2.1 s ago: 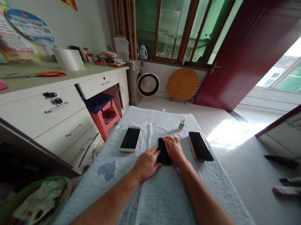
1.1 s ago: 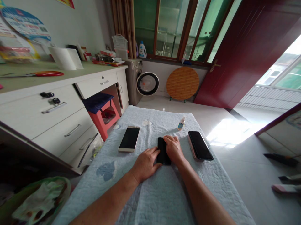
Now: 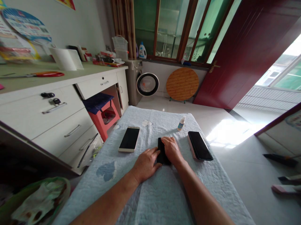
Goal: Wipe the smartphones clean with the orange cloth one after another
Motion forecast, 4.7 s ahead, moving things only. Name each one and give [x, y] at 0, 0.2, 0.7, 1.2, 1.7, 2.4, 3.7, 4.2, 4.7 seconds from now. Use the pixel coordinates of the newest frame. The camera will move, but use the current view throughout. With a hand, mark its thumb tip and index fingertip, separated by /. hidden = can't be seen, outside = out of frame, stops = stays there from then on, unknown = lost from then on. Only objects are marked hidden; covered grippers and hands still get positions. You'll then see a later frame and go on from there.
orange cloth: [163, 139] [163, 138] [163, 137] [169, 143] [175, 169] [178, 175] hidden [162, 135] [167, 148]
right hand: [164, 142]/[159, 142] [160, 145]/[156, 145] [165, 143]/[161, 142] [171, 145]/[167, 147] [171, 154]/[168, 155] [171, 159]/[169, 163] [161, 147]/[157, 150] [161, 139]/[158, 142] [160, 151]/[158, 154]

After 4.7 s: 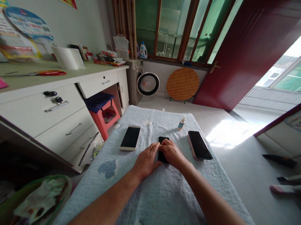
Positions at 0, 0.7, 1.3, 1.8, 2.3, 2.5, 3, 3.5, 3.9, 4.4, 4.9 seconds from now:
orange cloth: [168, 147] [178, 172] [177, 171] [176, 171] [166, 146] [164, 150] [178, 169] [167, 142] [163, 142] [168, 141] [170, 155]
left hand: [160, 161]/[161, 144] [160, 162]/[162, 151] stops
right hand: [161, 149]/[159, 153] [171, 160]/[167, 166] [160, 161]/[157, 165] [171, 159]/[166, 163] [169, 147]/[163, 148] [167, 152]/[161, 154] [173, 159]/[167, 163] [169, 144]/[165, 145] [164, 149]/[159, 144] [171, 145]/[164, 143] [173, 157]/[167, 160]

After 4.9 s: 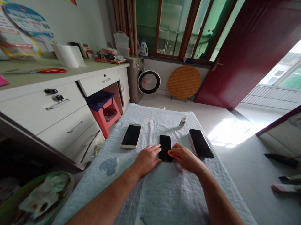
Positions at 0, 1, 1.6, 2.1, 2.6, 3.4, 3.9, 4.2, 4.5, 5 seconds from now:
orange cloth: [171, 154] [169, 176] [174, 179] [167, 180] [173, 177] [166, 179] [173, 176] [178, 172] [175, 161] [172, 151]
right hand: [174, 155]/[168, 158] [160, 162]/[158, 165] [171, 162]/[169, 163] [161, 160]/[159, 161] [171, 162]/[169, 162] [159, 159]/[158, 162] [170, 161]/[169, 161] [175, 159]/[175, 161] [174, 149]/[174, 151] [172, 144]/[169, 144]

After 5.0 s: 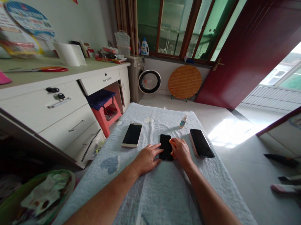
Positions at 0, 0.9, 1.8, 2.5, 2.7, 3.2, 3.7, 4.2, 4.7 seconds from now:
orange cloth: [173, 150] [178, 166] [171, 146] [164, 140] [164, 140] [160, 135] [161, 140] [162, 145] [164, 151]
left hand: [159, 161]/[164, 151] [160, 160]/[164, 151] [161, 160]/[164, 152] [161, 160]/[165, 152] [161, 160]/[164, 152] [163, 161]/[164, 150] [162, 159]/[155, 134] [160, 157]/[157, 134] [162, 159]/[163, 146]
right hand: [173, 143]/[170, 143] [173, 155]/[174, 158] [171, 137]/[169, 137] [163, 133]/[159, 134] [163, 133]/[160, 134] [161, 136]/[159, 137] [159, 146]/[158, 148] [159, 158]/[159, 162] [165, 150]/[162, 154]

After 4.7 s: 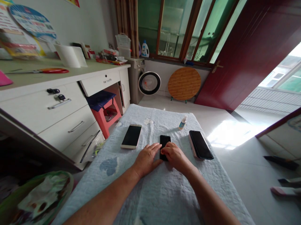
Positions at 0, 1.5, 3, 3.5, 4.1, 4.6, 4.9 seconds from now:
orange cloth: [163, 153] [173, 145] hidden hidden [165, 151] [171, 147] [174, 165]
right hand: [165, 152]/[161, 155] [172, 136]/[170, 137] [160, 163]/[160, 165] [176, 163]/[173, 166] [167, 152]/[163, 154] [173, 147]/[169, 148] [175, 155]/[170, 154]

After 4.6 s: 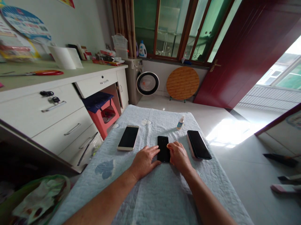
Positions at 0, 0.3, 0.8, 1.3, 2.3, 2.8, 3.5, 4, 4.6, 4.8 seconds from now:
orange cloth: [169, 148] [172, 165] [173, 167] [167, 152] [164, 143] [160, 148] [160, 148] [164, 142] [161, 144] [165, 140]
right hand: [171, 148]/[167, 148] [173, 156]/[168, 155] [173, 160]/[166, 161] [170, 153]/[165, 154] [165, 144]/[163, 144] [163, 149]/[160, 152] [163, 151]/[160, 153] [165, 145]/[163, 145] [164, 146]/[161, 148] [166, 142]/[163, 144]

